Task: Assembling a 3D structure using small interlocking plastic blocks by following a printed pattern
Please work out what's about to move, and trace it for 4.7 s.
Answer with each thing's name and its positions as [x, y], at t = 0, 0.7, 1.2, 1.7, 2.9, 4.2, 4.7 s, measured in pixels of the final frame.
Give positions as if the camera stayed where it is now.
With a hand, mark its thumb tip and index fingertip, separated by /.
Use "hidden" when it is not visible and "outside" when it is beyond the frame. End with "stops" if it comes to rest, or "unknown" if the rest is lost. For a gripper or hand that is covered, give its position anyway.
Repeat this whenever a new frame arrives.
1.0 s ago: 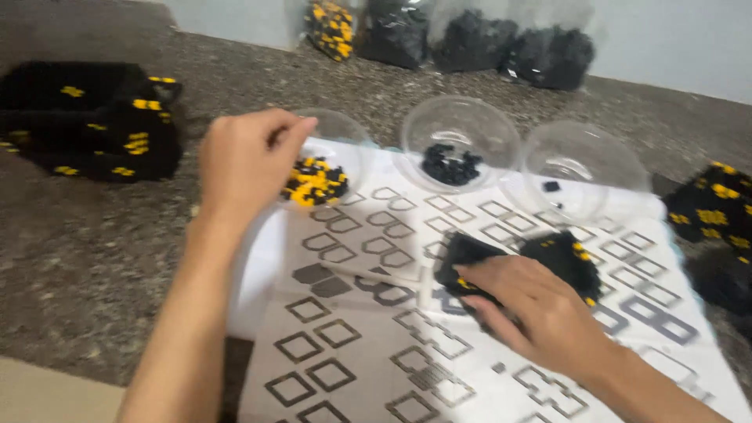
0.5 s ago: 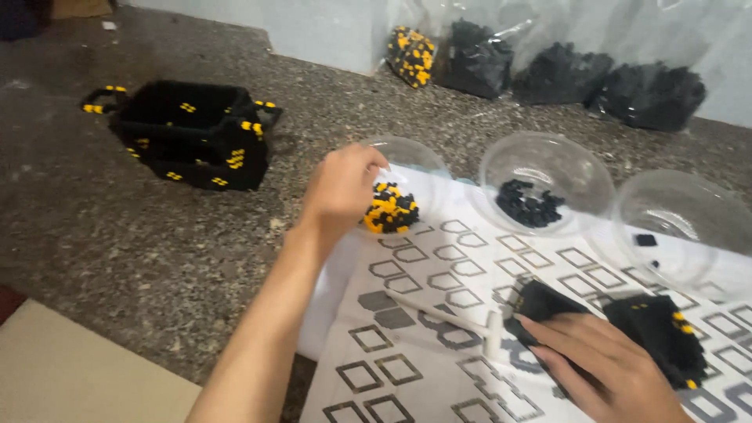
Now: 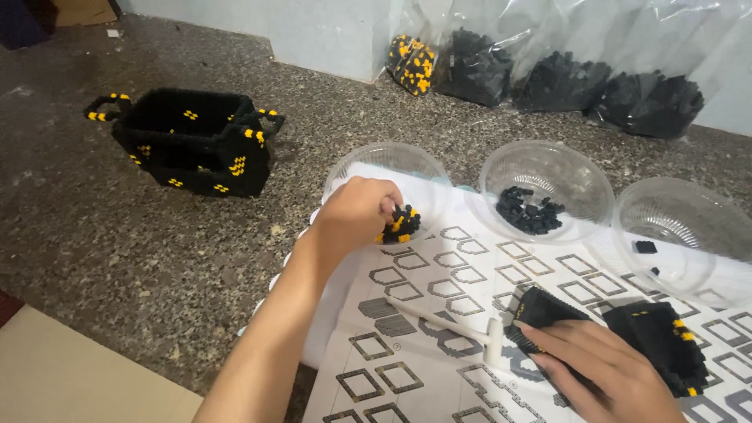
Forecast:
small yellow block: hidden hidden hidden hidden hidden [529, 257] [559, 340]
partly built black block box: [552, 329] [553, 327] [553, 327] [554, 325] [556, 328] [567, 332] [569, 331]
left hand: [371, 215]/[395, 216] [365, 207]/[393, 196] [366, 206]/[398, 197] [363, 212]/[396, 203] [361, 213]/[386, 198] [527, 263]/[538, 248] [557, 346]/[569, 331]
right hand: [540, 365]/[526, 328] [538, 367]/[527, 325] [537, 367]/[525, 325] [539, 367]/[525, 325] [541, 370]/[525, 328] [558, 359]/[565, 310] [559, 360]/[568, 311]

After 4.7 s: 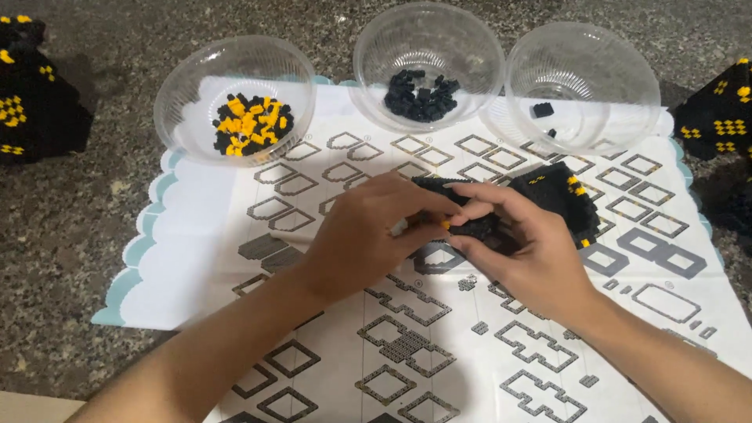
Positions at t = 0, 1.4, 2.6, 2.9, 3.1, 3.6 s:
left hand: [446, 230]/[452, 211] [439, 232]/[434, 217] stops

